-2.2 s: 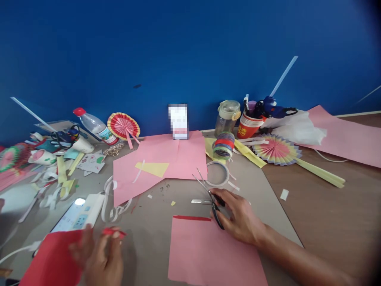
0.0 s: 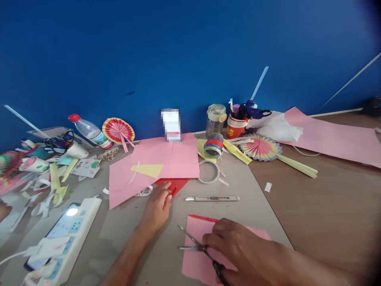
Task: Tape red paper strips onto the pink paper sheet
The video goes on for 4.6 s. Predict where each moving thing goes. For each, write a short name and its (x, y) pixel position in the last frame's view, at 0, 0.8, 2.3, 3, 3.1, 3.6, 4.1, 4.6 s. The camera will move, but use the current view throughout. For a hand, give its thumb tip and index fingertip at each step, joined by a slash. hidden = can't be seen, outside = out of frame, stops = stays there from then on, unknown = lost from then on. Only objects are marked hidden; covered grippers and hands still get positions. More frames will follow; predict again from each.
black-handled scissors: (205, 251) (194, 253) (196, 201) (196, 203) stops
red paper strip: hidden (161, 187) (174, 182) (175, 183) (176, 183) (177, 181) (181, 179) (183, 179)
red paper strip: (204, 218) (181, 206) (186, 205) stops
small pink paper sheet: (220, 253) (203, 232) stops
left hand: (170, 196)/(173, 196) (163, 186)/(165, 187) (180, 182)/(179, 181) (181, 182)/(180, 184) (181, 183)/(180, 185) (181, 183)/(180, 184) (182, 185)/(183, 187) (187, 186)/(184, 191)
right hand: (221, 273)/(206, 252) (209, 251)/(192, 248) (203, 213)/(195, 200) (203, 214)/(195, 203) stops

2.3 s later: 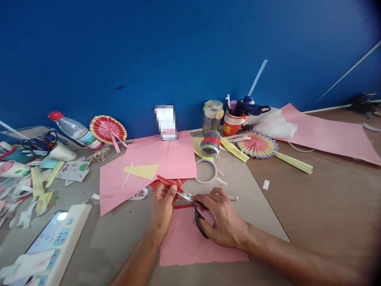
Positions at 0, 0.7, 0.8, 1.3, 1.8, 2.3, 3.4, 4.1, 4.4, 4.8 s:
red paper strip: (170, 184) (171, 185) (172, 186) (173, 184) (178, 181) (180, 180) (175, 184) stops
left hand: (176, 184)/(176, 183) (178, 184)/(176, 186) (178, 185)/(176, 187) (177, 185)/(176, 187) (179, 187)/(179, 189) (184, 189)/(181, 193) (183, 192)/(181, 197) stops

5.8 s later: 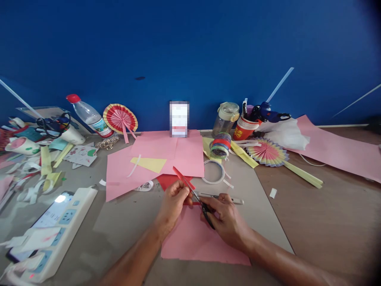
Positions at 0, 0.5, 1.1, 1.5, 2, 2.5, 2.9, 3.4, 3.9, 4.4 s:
red paper strip: (184, 179) (183, 180) (183, 181) (186, 182) (188, 184) (188, 184) (188, 185) (186, 187) (186, 188) (191, 192)
left hand: (191, 189)/(189, 192) (184, 182)/(183, 188) (185, 182)/(182, 189) (188, 185)/(184, 192) (190, 187)/(187, 194) (191, 187)/(188, 194) (191, 186)/(187, 194) (185, 183)/(185, 193) (184, 183)/(183, 193) (188, 186)/(185, 196)
right hand: (209, 211)/(198, 203) (209, 211)/(198, 202) (206, 214)/(197, 204) (206, 213)/(197, 202) (206, 212)/(196, 200) (206, 211)/(196, 201) (207, 211)/(197, 201) (208, 212)/(197, 204) (205, 215)/(197, 207) (204, 212)/(200, 211)

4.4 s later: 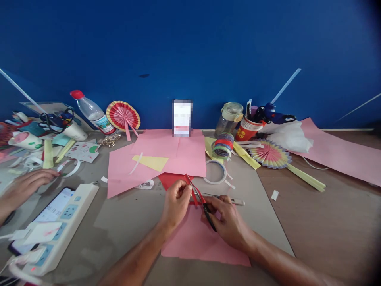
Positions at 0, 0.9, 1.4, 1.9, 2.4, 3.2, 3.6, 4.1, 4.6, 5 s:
black-handled scissors: (204, 205) (205, 205) (208, 201) (234, 175) stops
red paper strip: (192, 191) (193, 192) (192, 192) (189, 185) (189, 186) (208, 193) (214, 204) stops
red paper strip offcut: (198, 193) (199, 191) (200, 184) (226, 162) hidden hidden hidden hidden hidden hidden
left hand: (190, 186)/(186, 195) (192, 187)/(187, 197) (192, 185)/(187, 196) (191, 183)/(187, 190) (192, 184)/(188, 187) (194, 185)/(192, 189) (203, 200)/(205, 204) (208, 209)/(213, 210) (216, 229)/(219, 221) (218, 233)/(220, 222)
right hand: (205, 212)/(201, 211) (207, 211)/(204, 214) (211, 205)/(206, 205) (238, 178)/(235, 177) (246, 174)/(237, 167) (223, 198)/(215, 196) (232, 207)/(222, 206) (229, 207)/(223, 209) stops

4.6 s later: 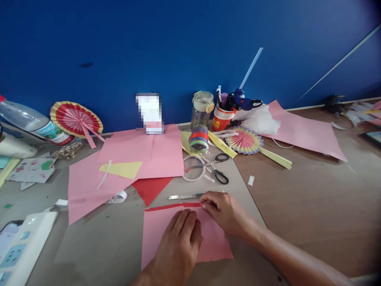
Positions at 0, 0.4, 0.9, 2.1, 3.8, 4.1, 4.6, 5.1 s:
right hand: (207, 203)/(202, 207) (208, 204)/(201, 207) (207, 203)/(202, 207) (210, 198)/(205, 199) unknown

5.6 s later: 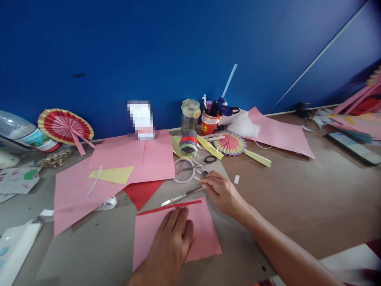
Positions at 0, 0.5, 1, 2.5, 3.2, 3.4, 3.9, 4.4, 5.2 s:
white tape roll: (184, 170) (184, 170) (183, 172) (182, 174) (168, 192) (165, 194) (158, 201) (185, 178) (195, 185)
left hand: (190, 231)/(191, 223) (184, 224)/(189, 225) (170, 209)/(174, 211) (164, 210)/(169, 196) (175, 214)/(179, 204) (178, 217)/(178, 207) (164, 208)/(166, 202) (154, 205)/(155, 192) (167, 208)/(169, 210)
right hand: (206, 183)/(198, 184) (195, 180)/(188, 180) (193, 177)/(190, 178) (194, 173)/(195, 174) (168, 190)/(163, 187) (167, 191)/(157, 185) (169, 208)/(162, 210) (191, 193)/(189, 199) (198, 202)/(200, 208)

